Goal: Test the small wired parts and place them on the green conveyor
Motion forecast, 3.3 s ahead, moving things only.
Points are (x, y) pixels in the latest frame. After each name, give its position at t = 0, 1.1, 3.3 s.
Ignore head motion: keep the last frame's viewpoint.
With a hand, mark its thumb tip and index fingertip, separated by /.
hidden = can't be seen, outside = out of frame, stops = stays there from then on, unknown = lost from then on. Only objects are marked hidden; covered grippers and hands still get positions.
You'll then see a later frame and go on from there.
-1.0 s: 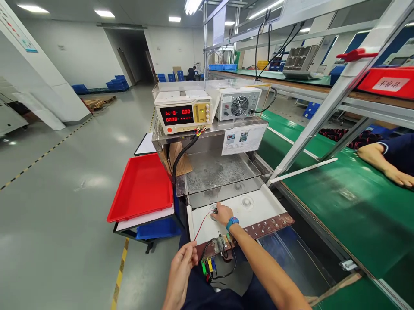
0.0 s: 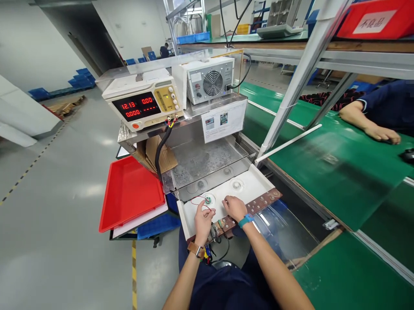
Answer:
left hand: (214, 210)/(205, 201) (219, 213)/(215, 207) (214, 209)/(211, 206)
right hand: (223, 201)/(225, 203) (223, 201)/(224, 203) (207, 197)/(208, 195)

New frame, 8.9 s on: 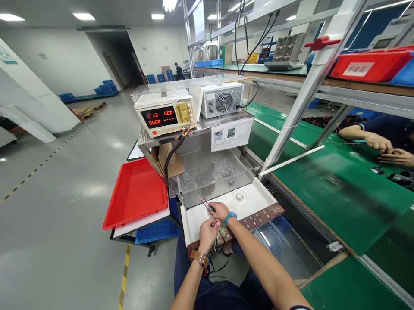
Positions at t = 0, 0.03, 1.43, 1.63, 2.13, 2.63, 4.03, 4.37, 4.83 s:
small round circuit part with red and black wires: (212, 209) (212, 209) (211, 209) (211, 209) (211, 209) (210, 208) (211, 209) (209, 209) (282, 183)
left hand: (218, 222)/(220, 224) (218, 222)/(220, 225) (218, 223)/(219, 224) (218, 223)/(220, 224) (218, 223)/(220, 224) (218, 222)/(219, 224) (217, 223)/(219, 225) (217, 223)/(219, 226) (216, 214)/(212, 211)
right hand: (210, 212)/(209, 206) (210, 212)/(209, 206) (210, 212)/(207, 206) (210, 212)/(208, 207) (211, 212)/(208, 207) (209, 212)/(209, 207) (209, 212)/(209, 207) (209, 212)/(209, 208) (284, 181)/(283, 184)

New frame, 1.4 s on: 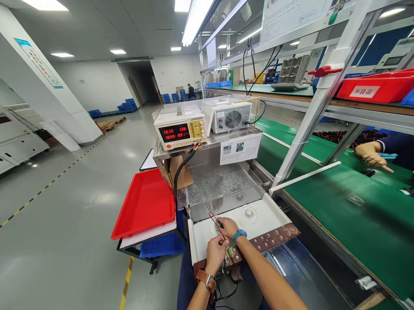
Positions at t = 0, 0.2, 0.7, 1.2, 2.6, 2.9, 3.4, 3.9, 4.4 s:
small round circuit part with red and black wires: (220, 225) (220, 224) (220, 224) (219, 223) (220, 225) (218, 224) (296, 200) (396, 214) (375, 199)
left hand: (227, 240)/(229, 242) (227, 240)/(229, 242) (227, 240)/(229, 242) (227, 240)/(229, 242) (227, 240)/(229, 243) (226, 240)/(228, 244) (225, 231)/(221, 227) unknown
right hand: (219, 228)/(216, 221) (219, 228)/(216, 222) (219, 228)/(216, 222) (218, 227)/(217, 222) (218, 227)/(218, 222) (218, 227)/(218, 223) (298, 198)/(298, 201) (392, 220)/(407, 218) outside

